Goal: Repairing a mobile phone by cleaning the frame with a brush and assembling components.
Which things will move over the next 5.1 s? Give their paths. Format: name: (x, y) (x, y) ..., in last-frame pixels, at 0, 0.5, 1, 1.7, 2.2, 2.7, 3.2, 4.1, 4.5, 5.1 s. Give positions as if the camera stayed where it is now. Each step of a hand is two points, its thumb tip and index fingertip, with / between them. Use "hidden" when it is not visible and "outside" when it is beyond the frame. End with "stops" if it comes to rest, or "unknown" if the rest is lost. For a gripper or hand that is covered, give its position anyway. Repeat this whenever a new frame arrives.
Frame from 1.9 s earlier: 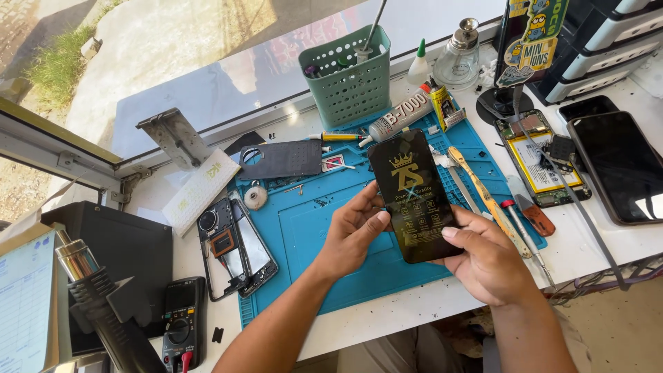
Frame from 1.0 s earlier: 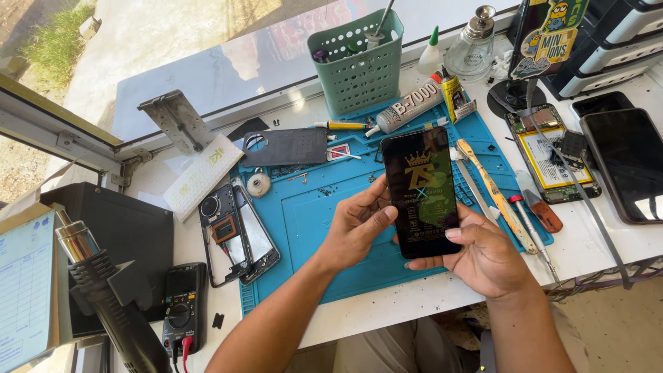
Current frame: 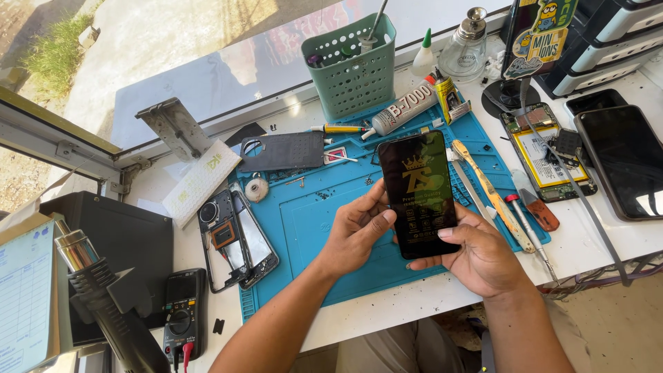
black phone with gold-printed screen film: (418, 195) (418, 197) (388, 218) (382, 220) (376, 221) (355, 234) (368, 231) (375, 237) (374, 237) (377, 230)
left hand: (390, 211)/(389, 172) (392, 214)/(390, 172) (369, 190)/(374, 179) (367, 193)/(367, 185) (359, 193)/(365, 184) (341, 214)/(376, 170) (357, 213)/(372, 172) (373, 214)/(376, 185) (373, 214)/(376, 185) (377, 204)/(370, 193)
right hand: (444, 234)/(422, 208) (444, 234)/(425, 214) (418, 252)/(392, 228) (406, 251)/(384, 225) (398, 249)/(376, 226) (360, 290)/(364, 233) (388, 260)/(362, 227) (401, 239)/(405, 273) (401, 239)/(416, 273) (407, 233)/(392, 256)

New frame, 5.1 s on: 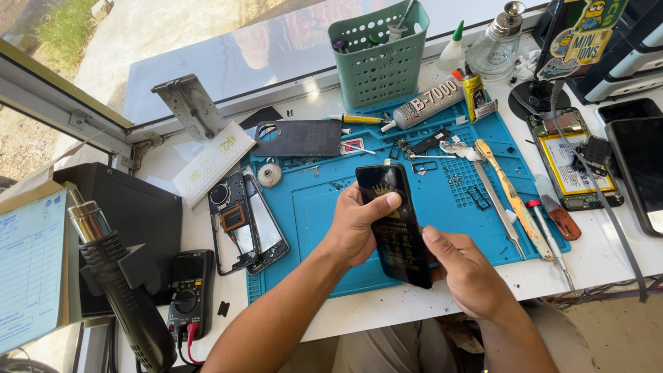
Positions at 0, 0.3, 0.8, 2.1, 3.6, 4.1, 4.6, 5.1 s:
black phone with gold-printed screen film: (395, 225) (395, 217) (402, 217) (393, 240) (396, 232) stops
left hand: (398, 198)/(389, 186) (381, 182)/(392, 176) (388, 190)/(393, 186) (399, 211)/(393, 201) (399, 202)/(392, 195) stops
right hand: (426, 230)/(407, 252) (410, 256)/(396, 219) (419, 258)/(404, 225) (425, 241)/(418, 281) (434, 230)/(427, 256) stops

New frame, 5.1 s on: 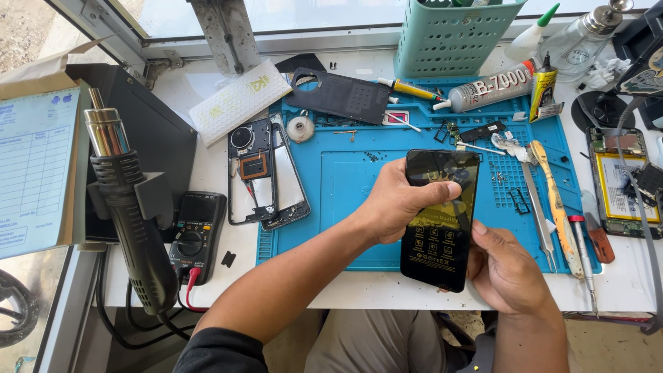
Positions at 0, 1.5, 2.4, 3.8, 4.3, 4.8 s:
black phone with gold-printed screen film: (439, 220) (458, 212) (482, 210) (421, 174) (449, 185) (446, 184)
white charging cable: hidden hidden hidden hidden (605, 337) outside
left hand: (458, 189)/(450, 176) (483, 220)/(515, 206) (486, 212)/(506, 193) (404, 148)/(447, 148) (444, 158)/(473, 154) (440, 161)/(471, 158)
right hand: (477, 227)/(462, 255) (479, 239)/(453, 218) (651, 356)/(650, 338) unknown

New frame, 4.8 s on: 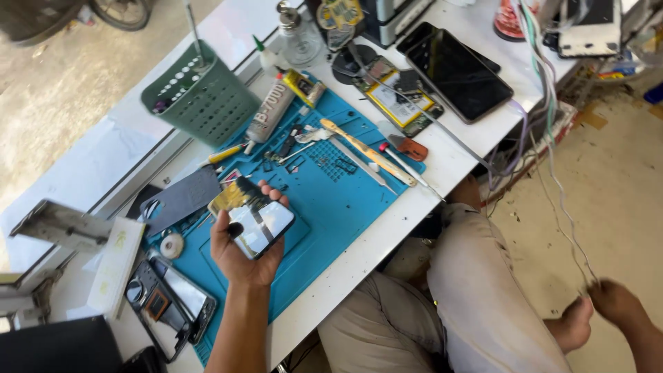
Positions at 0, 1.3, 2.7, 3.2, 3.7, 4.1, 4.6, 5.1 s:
black phone with gold-printed screen film: (252, 217) (239, 219) (235, 227) (238, 230) (255, 226) (261, 225) (266, 225) (267, 225)
white charging cable: (568, 223) (374, 255) (312, 279) (320, 281) (318, 288) (321, 283) stops
left hand: (224, 212)/(259, 184) (211, 215)/(241, 192) (228, 235)/(237, 189) (231, 244)/(247, 187) (241, 248)/(263, 188) (227, 228)/(278, 191) (230, 230)/(283, 192) (234, 229)/(285, 192)
right hand: (588, 283)/(594, 299) (366, 275)/(361, 249) (304, 255)/(304, 282) (319, 253)/(314, 262) (305, 247)/(295, 240) (311, 245)/(298, 232) (318, 246)/(305, 229) (317, 248)/(305, 230)

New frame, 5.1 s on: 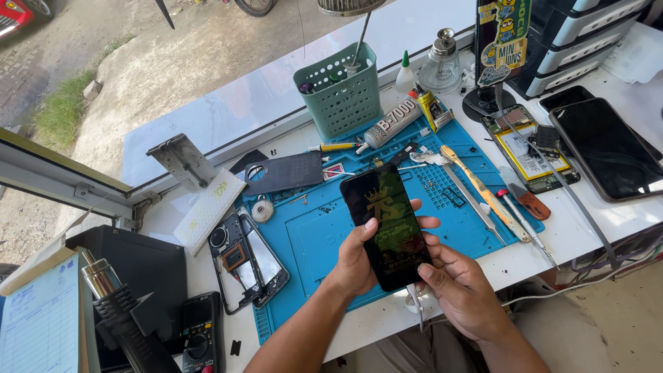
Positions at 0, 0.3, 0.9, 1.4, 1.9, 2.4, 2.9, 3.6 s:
right hand: (423, 267)/(409, 245) (424, 267)/(413, 243) (421, 268)/(410, 247) (419, 272)/(412, 245) (420, 270)/(411, 245) (421, 268)/(411, 251) (419, 267)/(409, 254) (406, 281)/(409, 248)

